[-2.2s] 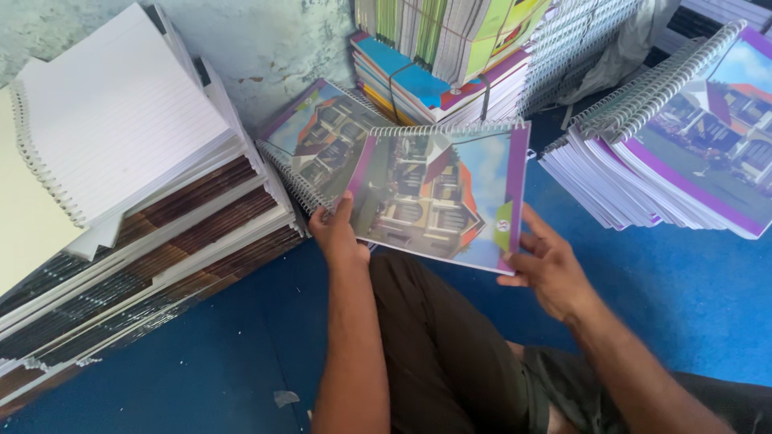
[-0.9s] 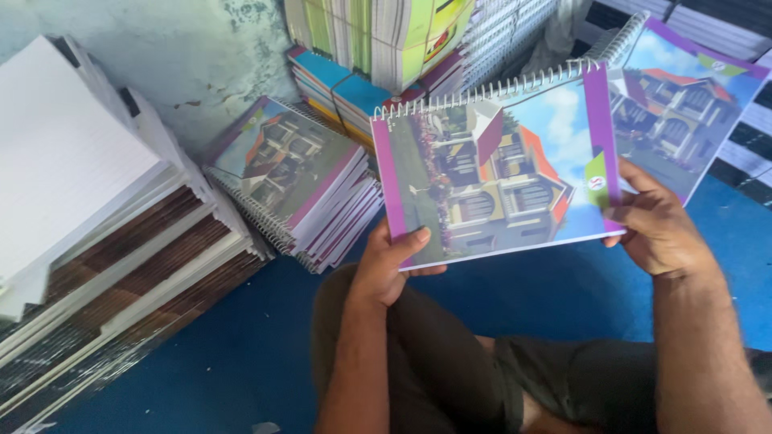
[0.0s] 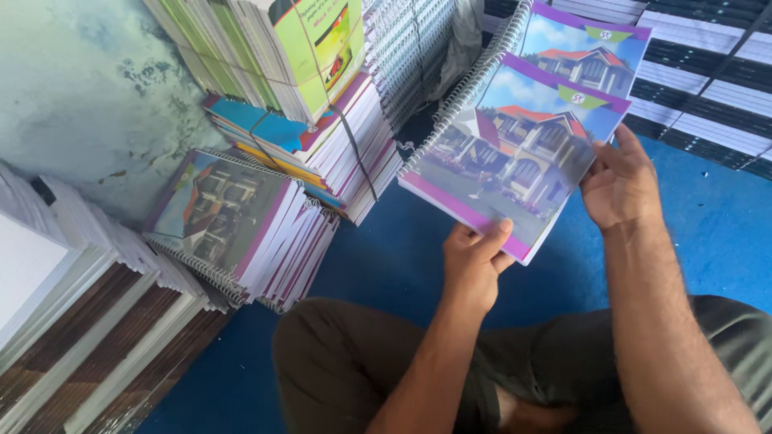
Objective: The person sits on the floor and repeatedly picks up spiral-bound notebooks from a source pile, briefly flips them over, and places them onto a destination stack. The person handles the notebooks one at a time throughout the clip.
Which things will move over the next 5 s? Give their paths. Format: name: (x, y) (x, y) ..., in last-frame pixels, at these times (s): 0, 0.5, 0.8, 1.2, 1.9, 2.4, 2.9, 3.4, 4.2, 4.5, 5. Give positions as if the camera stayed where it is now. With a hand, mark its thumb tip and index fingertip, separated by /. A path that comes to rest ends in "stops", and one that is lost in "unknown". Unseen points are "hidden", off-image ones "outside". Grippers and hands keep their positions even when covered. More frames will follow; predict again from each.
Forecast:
purple spiral notebook with house cover: (516, 157) (548, 97) (553, 93) (549, 93) (550, 95) (539, 100) (548, 98) (542, 89) (538, 85) (539, 85) (538, 76)
left hand: (505, 221)/(499, 207) (543, 165)/(528, 152) (549, 169)/(550, 169) (529, 193)/(523, 179) (403, 222)/(402, 206) (404, 235)/(406, 218) (411, 239)/(412, 222) (409, 241)/(412, 224) (393, 229)/(392, 214) stops
right hand: (598, 144)/(601, 110) (554, 164)/(570, 136) (572, 154)/(584, 121) (578, 152)/(591, 120) (589, 153)/(597, 124) (591, 160)/(604, 124) (561, 161)/(638, 131) (517, 175)/(538, 127) (547, 146)/(609, 108) (571, 153)/(617, 127) (556, 139)/(606, 107)

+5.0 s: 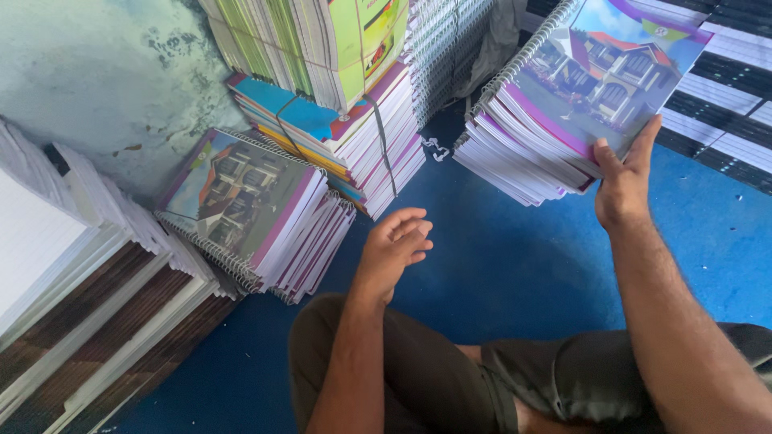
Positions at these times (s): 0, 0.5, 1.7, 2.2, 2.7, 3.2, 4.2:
purple spiral notebook with house cover: (606, 77) (570, 88) stops
purple spiral notebook with house cover: (236, 200) (236, 200) (236, 200) (239, 203) (262, 216) (294, 229) (435, 271)
left hand: (426, 227)/(425, 213) (416, 222)/(414, 206) (299, 206)/(265, 184) (298, 213)/(278, 199) (326, 226)/(323, 215) (365, 253)/(355, 227) (474, 326)/(476, 294)
right hand: (601, 144)/(656, 115) (606, 156)/(642, 133) (563, 181)/(599, 148) (562, 183)/(588, 150) (536, 189)/(552, 157) (450, 246)/(423, 226) (513, 219)/(460, 218)

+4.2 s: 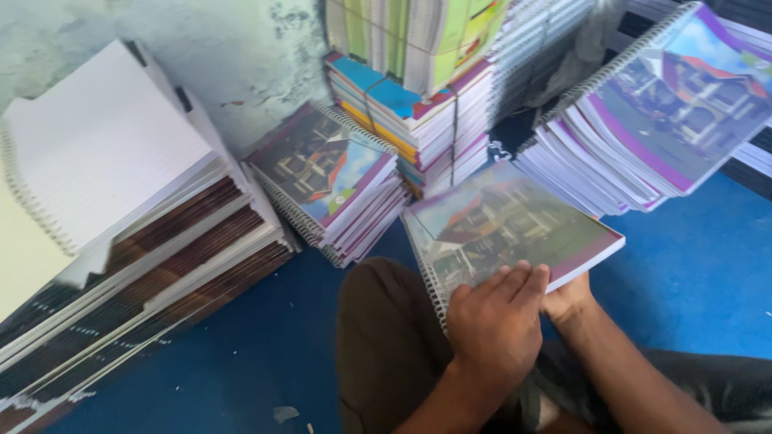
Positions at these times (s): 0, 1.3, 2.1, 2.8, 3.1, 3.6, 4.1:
purple spiral notebook with house cover: (507, 235) (730, 164) (713, 139) (705, 120) (723, 104) (713, 100) (722, 84)
left hand: (533, 294)/(540, 266) (638, 314)/(655, 290) (573, 295)/(579, 279) (581, 302)/(589, 289) (582, 304)/(590, 291) (583, 308)/(591, 295) (583, 310)/(593, 298)
right hand: (578, 220)/(522, 213) outside outside/(762, 183) (757, 198)/(759, 181) (759, 184)/(760, 167) (700, 187)/(763, 170) (654, 164)/(738, 143)

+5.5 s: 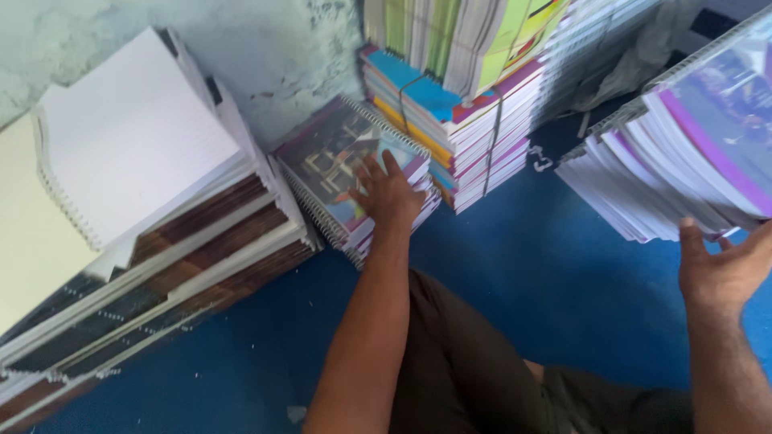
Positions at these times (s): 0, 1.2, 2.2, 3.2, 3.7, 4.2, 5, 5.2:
purple spiral notebook with house cover: (347, 162) (365, 172) (448, 222) (608, 223) outside outside outside outside
left hand: (426, 195)/(383, 152) (424, 190)/(406, 184) (474, 184)/(460, 191) (578, 200)/(575, 179) (549, 213)/(517, 180) (554, 220)/(524, 186) (523, 223)/(505, 201) (523, 233)/(506, 211)
right hand: (686, 232)/(765, 217) (683, 239)/outside (500, 324)/(521, 247) (617, 262)/(638, 241) outside outside outside outside

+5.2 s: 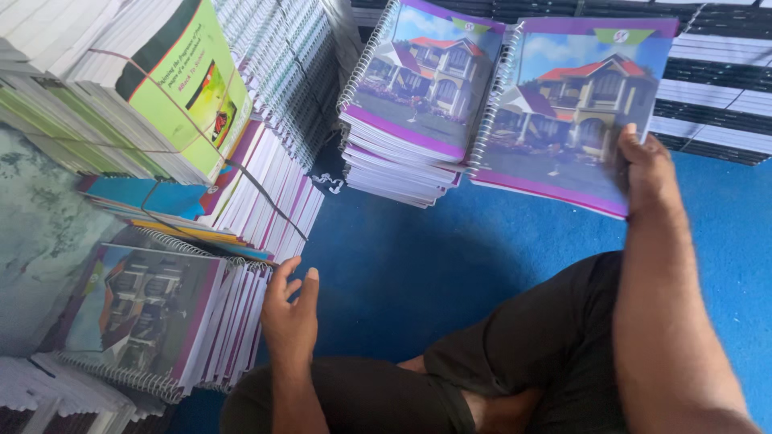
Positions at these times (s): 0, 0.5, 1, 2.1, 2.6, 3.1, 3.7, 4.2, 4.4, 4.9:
purple spiral notebook with house cover: (569, 116) (539, 144) (519, 164) (403, 259) stops
purple spiral notebook with house cover: (142, 311) (142, 311) (142, 311) (142, 311) (142, 311) (126, 310) (144, 314) (141, 325) (145, 326) (157, 315)
left hand: (315, 273)/(296, 260) (324, 276)/(310, 259) (308, 278)/(293, 264) (219, 299)/(195, 290) (222, 310)/(140, 300) (208, 299)/(161, 298) (213, 285)/(199, 288) (206, 292)/(186, 289) (206, 296)/(182, 286) (148, 353)/(108, 368)
right hand: (628, 126)/(610, 128) (582, 149)/(571, 153) (544, 174)/(544, 175) (529, 146)/(558, 109) (460, 177)/(465, 134) (431, 199)/(434, 153) (417, 221)/(413, 176) (282, 305)/(286, 260) (199, 290)/(215, 254) (200, 269)/(190, 251)

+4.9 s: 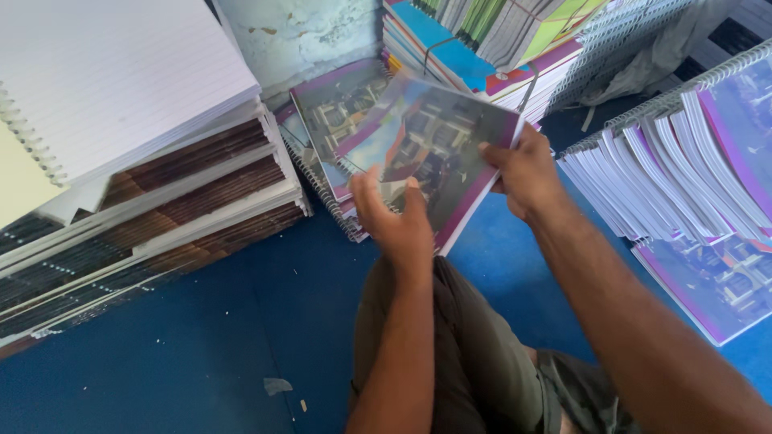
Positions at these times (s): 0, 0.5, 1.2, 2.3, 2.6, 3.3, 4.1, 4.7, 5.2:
purple spiral notebook with house cover: (432, 157) (443, 124) (499, 133) (706, 227) outside outside outside (741, 290) (747, 282)
left hand: (409, 179)/(377, 166) (431, 184)/(432, 164) (475, 213)/(466, 183) (571, 283)/(576, 234) (585, 287)/(581, 234) (588, 288)/(596, 241) (585, 294)/(602, 260) (584, 295)/(599, 266) (591, 296)/(601, 267)
right hand: (482, 148)/(483, 127) (525, 130)/(523, 103) (643, 182)/(610, 144) (737, 287)/(740, 257) outside outside outside (751, 329)/(746, 324) (757, 319)/(762, 309)

